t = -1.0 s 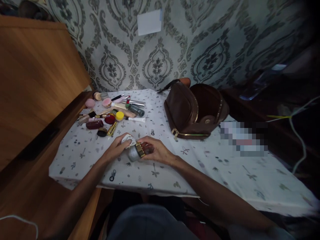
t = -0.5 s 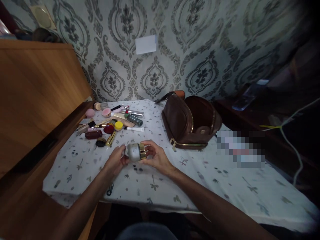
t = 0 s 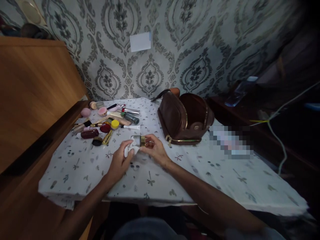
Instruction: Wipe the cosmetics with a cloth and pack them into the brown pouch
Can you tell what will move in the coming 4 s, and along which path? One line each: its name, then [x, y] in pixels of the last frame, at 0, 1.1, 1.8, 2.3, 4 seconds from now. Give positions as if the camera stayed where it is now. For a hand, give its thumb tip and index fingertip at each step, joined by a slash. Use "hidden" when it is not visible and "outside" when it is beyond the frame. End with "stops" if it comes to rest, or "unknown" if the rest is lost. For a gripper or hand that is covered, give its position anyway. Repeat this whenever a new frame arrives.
white wiping cloth: [130, 148] [128, 144] [127, 145] [129, 151] [156, 146]
frosted jar with gold lid: [138, 141] [140, 143] [135, 153] [137, 147] hidden
left hand: [133, 149]/[133, 143] [129, 142]/[129, 136] [135, 141]/[137, 142] [134, 140]/[140, 143] [158, 138]/[154, 148]
right hand: [138, 149]/[143, 139] [147, 142]/[143, 140] [140, 162]/[136, 144] [139, 158]/[141, 134] unknown

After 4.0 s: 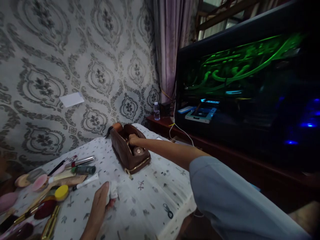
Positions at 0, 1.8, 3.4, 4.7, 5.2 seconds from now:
white wiping cloth: [112, 191] [115, 191] [99, 186] hidden hidden
left hand: [110, 182]/[113, 194] [115, 181]/[116, 195] [100, 179]/[103, 188] unknown

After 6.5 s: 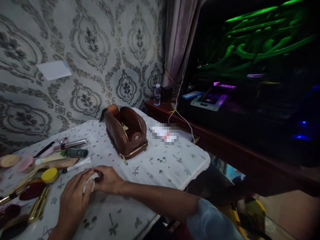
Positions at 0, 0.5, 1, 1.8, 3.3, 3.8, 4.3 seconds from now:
white wiping cloth: [90, 181] [70, 186] [74, 188] [75, 184] [85, 198] [77, 196] [72, 201]
frosted jar with gold lid: [95, 179] [81, 191] [81, 188] [56, 211] [86, 196] [79, 206] [69, 206]
left hand: [92, 181]/[94, 171] [80, 177]/[79, 187] [78, 181]/[84, 178] [71, 181]/[72, 192] [89, 204]/[86, 185] [77, 191]/[86, 187] [73, 188]/[79, 183]
right hand: [87, 188]/[87, 178] [83, 203]/[81, 178] [85, 197]/[85, 178] [83, 203]/[79, 182] [84, 208]/[88, 188] [85, 215]/[82, 190] [84, 213]/[78, 186]

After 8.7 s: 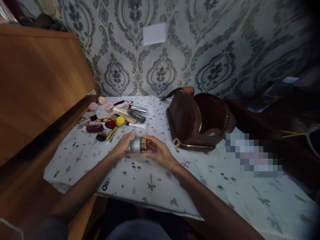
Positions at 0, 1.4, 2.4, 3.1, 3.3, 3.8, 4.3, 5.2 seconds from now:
white wiping cloth: [131, 139] [138, 146] [130, 147] [130, 144] [130, 142] [130, 141] [138, 151] [133, 150]
frosted jar with gold lid: [138, 145] [142, 148] [138, 144] [135, 149] [135, 149] [136, 151] [141, 150] [135, 155]
left hand: [135, 130]/[138, 138] [141, 145]/[143, 142] [137, 135]/[137, 141] [137, 137]/[136, 143] [135, 136]/[132, 143] [133, 133]/[133, 143] [140, 144]/[146, 138] [135, 142]/[138, 145]
right hand: [141, 156]/[141, 138] [141, 153]/[142, 147] [142, 150]/[142, 138] [140, 157]/[139, 140] [140, 157]/[139, 141] [139, 158]/[138, 143] [138, 157]/[138, 144] [139, 160]/[138, 147]

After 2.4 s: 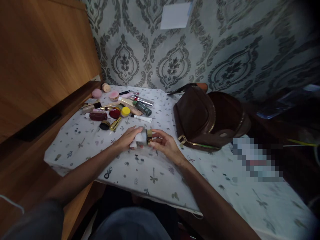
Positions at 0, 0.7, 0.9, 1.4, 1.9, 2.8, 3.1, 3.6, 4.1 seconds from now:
white wiping cloth: [136, 139] [137, 136] [137, 134] [136, 133] [145, 144] [140, 142] [143, 146] [135, 141] [136, 141]
frosted jar with gold lid: [145, 137] [142, 142] [141, 141] [142, 143] [148, 143] [141, 147] [146, 144] [140, 149] [144, 142]
left hand: [145, 127]/[143, 133] [145, 129]/[143, 135] [143, 128]/[138, 135] [141, 125]/[139, 135] [148, 137]/[154, 131] [143, 134]/[145, 138] [139, 150]/[147, 140] [138, 135]/[139, 139] [141, 150]/[142, 132]
right hand: [149, 143]/[148, 131] [146, 150]/[146, 132] [146, 150]/[146, 133] [145, 150]/[145, 136] [145, 150]/[144, 136] [145, 153]/[144, 139] [146, 151]/[145, 140] [146, 158]/[143, 140] [147, 152]/[146, 136]

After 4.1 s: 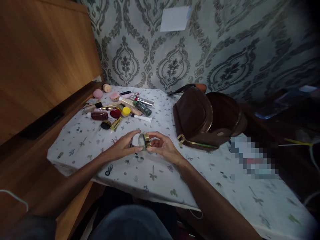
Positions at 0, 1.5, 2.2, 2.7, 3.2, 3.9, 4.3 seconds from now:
white wiping cloth: [136, 140] [141, 138] [137, 141] [140, 139] [142, 139] [146, 140] [136, 133]
frosted jar with gold lid: [144, 141] [151, 135] [147, 134] [144, 142] [147, 139] [149, 147] [144, 144]
left hand: [142, 148]/[142, 131] [146, 134]/[148, 130] [143, 133]/[141, 142] [146, 135]/[148, 136] unknown
right hand: [147, 150]/[146, 135] [152, 145]/[153, 130] [149, 142]/[154, 128] [146, 150]/[146, 134] [141, 150]/[144, 132] [144, 152]/[142, 134] [143, 152]/[144, 137]

